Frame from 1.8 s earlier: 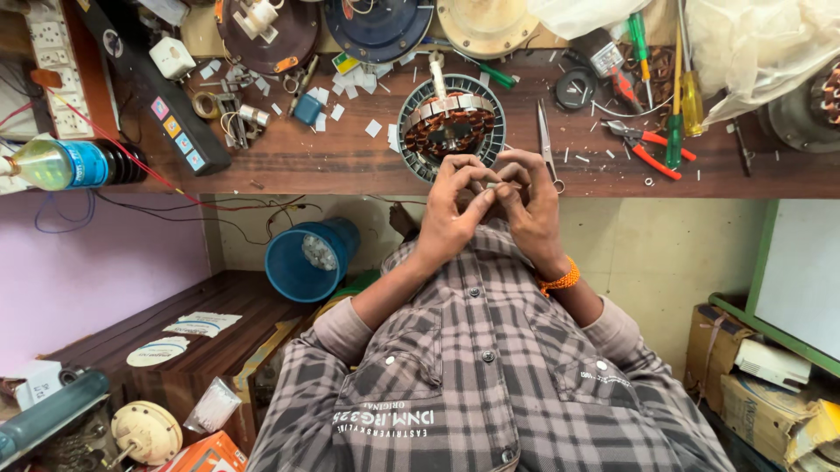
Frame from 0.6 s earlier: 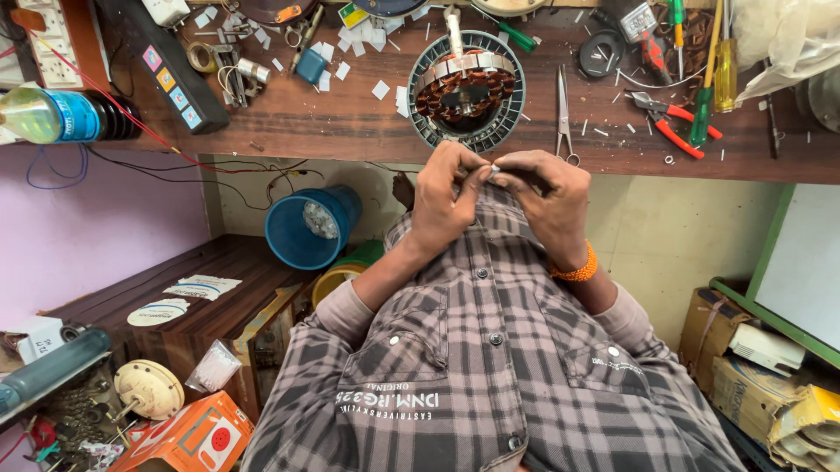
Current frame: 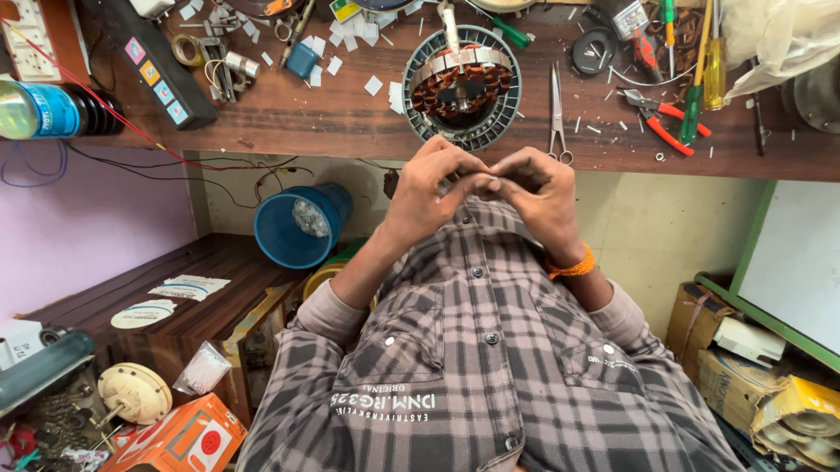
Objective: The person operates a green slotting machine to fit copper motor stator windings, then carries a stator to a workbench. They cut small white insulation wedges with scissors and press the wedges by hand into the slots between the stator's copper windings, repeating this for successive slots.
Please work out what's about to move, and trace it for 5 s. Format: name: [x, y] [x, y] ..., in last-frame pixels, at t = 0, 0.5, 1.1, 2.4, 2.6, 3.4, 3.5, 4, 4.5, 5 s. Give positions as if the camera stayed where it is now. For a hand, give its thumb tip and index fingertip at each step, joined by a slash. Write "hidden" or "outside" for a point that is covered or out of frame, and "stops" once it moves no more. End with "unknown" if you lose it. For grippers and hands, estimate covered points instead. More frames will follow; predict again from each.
copper-wound stator with shaft: [459, 80] [459, 80] [472, 75] [464, 80] [464, 80] [478, 81] [481, 80] [481, 75] [467, 134] [484, 144]
small white insulation wedge: [487, 178] [498, 198] [485, 61] [480, 60] [483, 61] [490, 78] [494, 78] [493, 72] [475, 138] [488, 144]
left hand: [486, 180]/[482, 169] [483, 205]/[491, 195] [481, 97]/[479, 28] [476, 68]/[475, 12] [476, 67]/[491, 46] [492, 89]/[495, 54] [497, 88]/[498, 53] [504, 79]/[506, 40] [481, 140]/[461, 112] [501, 147]/[488, 121]
right hand: [492, 182]/[497, 173] [499, 196]/[500, 193] [503, 65]/[499, 56] [496, 70]/[494, 58] [493, 66]/[496, 54] [501, 88]/[492, 75] [506, 88]/[494, 75] [510, 76]/[504, 49] [487, 143]/[485, 101] [500, 154]/[507, 117]

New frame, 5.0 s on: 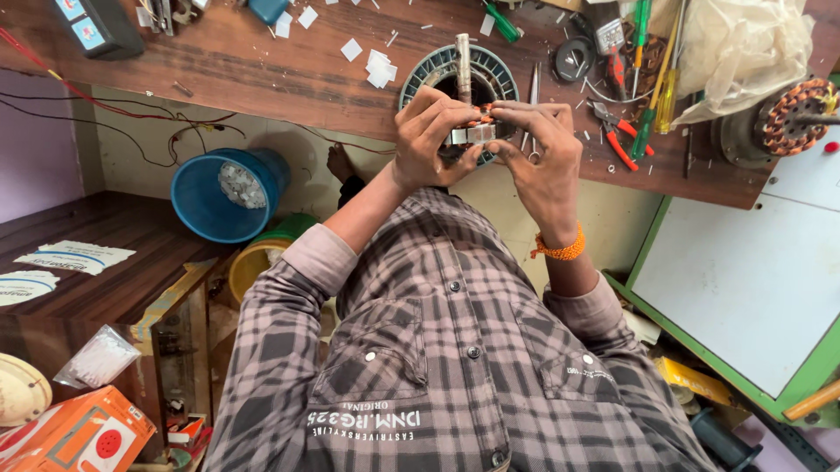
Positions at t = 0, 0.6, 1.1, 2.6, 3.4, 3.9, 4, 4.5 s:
copper-wound stator with shaft: [469, 132] [511, 84] [494, 86] stops
steel scissors: [533, 111] [533, 111] [533, 111] [447, 197] [504, 179] [485, 167] [483, 178] [504, 162]
small white insulation wedge: [350, 50] [350, 50] [350, 47] [417, 126] [390, 118] [429, 175] [433, 174] [450, 168]
left hand: [485, 139]/[478, 109] [519, 70]/[512, 37] [372, 30]/outside [413, 118]/[414, 113] [385, 112]/[398, 102] [431, 180]/[429, 145] [435, 181]/[432, 162] [432, 181]/[447, 178]
right hand: [482, 145]/[495, 109] [545, 137]/[537, 138] [536, 142]/[535, 144] [438, 249]/[422, 212] [475, 228]/[468, 207] [445, 183]/[450, 169] [446, 182]/[453, 170] [446, 170]/[454, 163]

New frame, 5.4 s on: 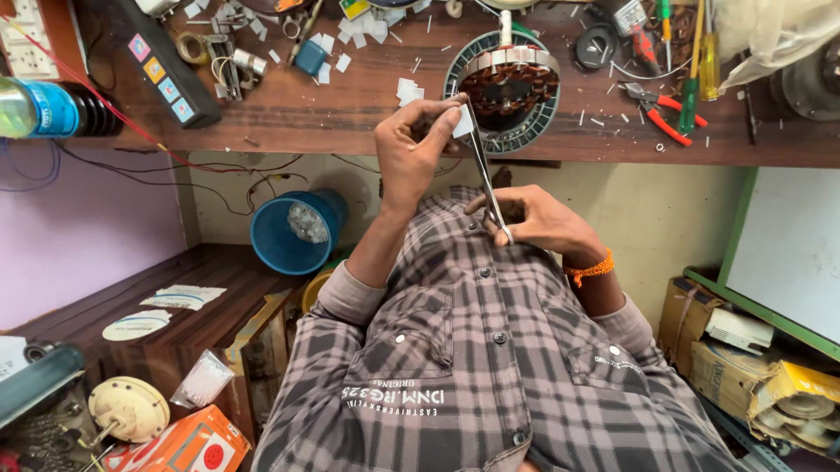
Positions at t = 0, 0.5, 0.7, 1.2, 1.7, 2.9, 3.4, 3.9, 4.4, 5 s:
steel scissors: [486, 177] [488, 171] [487, 168] [493, 165] [498, 153] [488, 178] [489, 168] [573, 128] [578, 113] [578, 113]
small white insulation wedge: [462, 122] [464, 124] [464, 122] [461, 117] [438, 95] [465, 127] [458, 120] [455, 129] [494, 165] [496, 168]
left hand: [454, 111]/[460, 105] [455, 115]/[460, 110] [456, 114]/[462, 108] [449, 100]/[454, 99] [443, 105]/[429, 92] [453, 123]/[456, 115] [450, 109]/[454, 103] [446, 126]/[448, 119] [486, 163]/[485, 161] [488, 164]/[490, 166]
right hand: [487, 246]/[469, 214] [491, 234]/[475, 213] [493, 231]/[479, 213] [498, 225]/[495, 217] [483, 222]/[479, 192] [496, 245]/[485, 222] [503, 229]/[501, 218] [549, 151]/[571, 141] [505, 161]/[504, 146] [507, 171]/[506, 167]

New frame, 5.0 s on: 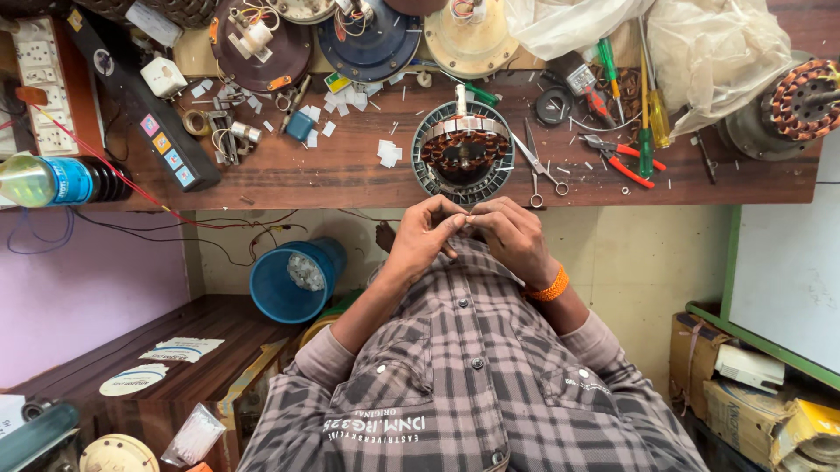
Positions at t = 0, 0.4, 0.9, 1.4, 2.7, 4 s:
small white insulation wedge: [467, 218] [463, 209] [469, 206] [464, 219] [461, 204] [477, 233]
left hand: [461, 214]/[465, 216] [456, 212]/[455, 209] [467, 211]/[468, 202] [458, 222]/[460, 217] [457, 204]/[456, 199] [475, 241]/[476, 221]
right hand: [477, 221]/[474, 218] [469, 209]/[466, 206] [480, 203]/[481, 197] [472, 220]/[473, 212] [468, 207]/[464, 197] [484, 228]/[487, 226]

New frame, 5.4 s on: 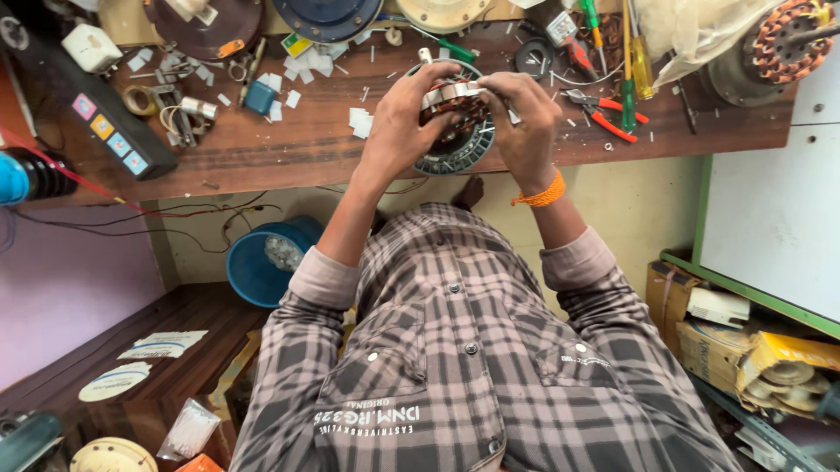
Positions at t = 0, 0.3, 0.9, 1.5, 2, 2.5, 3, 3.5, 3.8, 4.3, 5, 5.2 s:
copper-wound stator with shaft: [449, 105] [453, 110] [452, 112] [444, 113] [450, 106] [457, 102] [452, 124] [454, 147] [453, 117] [448, 111] stops
steel scissors: [512, 115] [512, 115] [512, 115] [512, 115] [512, 115] [512, 115] [512, 115] [512, 115] [512, 115] [517, 128] [515, 130] [515, 138]
small white insulation wedge: [472, 89] [474, 101] [463, 100] [457, 104] [465, 94] [469, 90] [468, 125] [465, 141] hidden hidden hidden hidden
left hand: [457, 116]/[456, 67] [459, 124]/[454, 73] [459, 124]/[464, 81] [448, 116]/[447, 91] [458, 112]/[457, 80] [468, 101]/[463, 76] [470, 133]/[458, 100] [474, 157]/[462, 131] [470, 117]/[456, 88] [344, 78]/[341, 76] [337, 107]/[342, 93] [344, 125]/[334, 105]
right hand: [484, 91]/[484, 81] [488, 101]/[484, 96] [481, 108]/[477, 102] [473, 112]/[468, 104] [485, 113]/[469, 103] [483, 109]/[473, 100] [473, 133]/[473, 95] [472, 165]/[473, 133] [511, 139]/[509, 120] [522, 130]/[529, 113] [521, 131]/[541, 95] [512, 146]/[536, 109]

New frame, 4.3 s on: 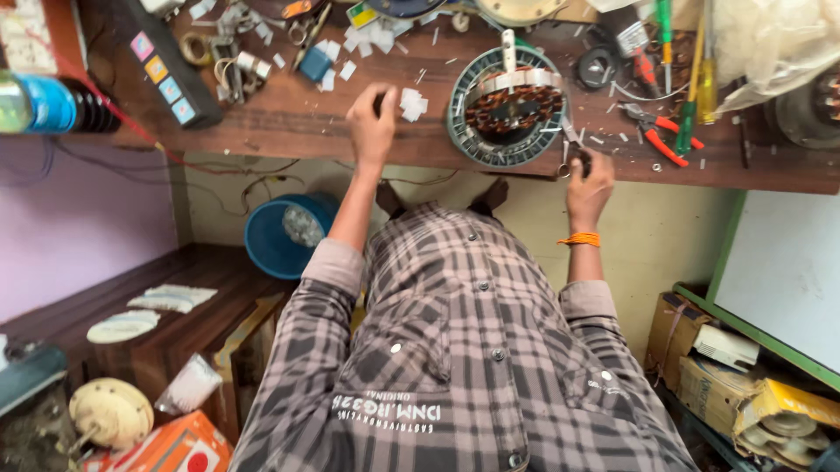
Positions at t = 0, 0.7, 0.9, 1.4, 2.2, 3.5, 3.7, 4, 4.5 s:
steel scissors: [571, 135] [569, 136] [566, 144] [612, 170] [479, 201] [522, 144] [521, 120] [527, 166] [514, 172]
small white insulation wedge: hidden [386, 112] [379, 116] [367, 113] [421, 185] [424, 87] [425, 71] [443, 97] [481, 121]
left hand: [406, 57]/[402, 55] [390, 86]/[398, 72] [396, 105]/[389, 83] [385, 113]/[375, 105] [408, 164]/[423, 178] [433, 64]/[438, 50] [445, 52]/[452, 42] [431, 88]/[447, 79] [476, 105]/[478, 104]
right hand: [572, 138]/[583, 121] [572, 138]/[601, 104] [560, 152]/[592, 118] [565, 182]/[576, 159] [453, 191]/[455, 174] [461, 150]/[478, 119] [454, 148]/[464, 115] [464, 202]/[464, 167] [480, 247]/[461, 215]

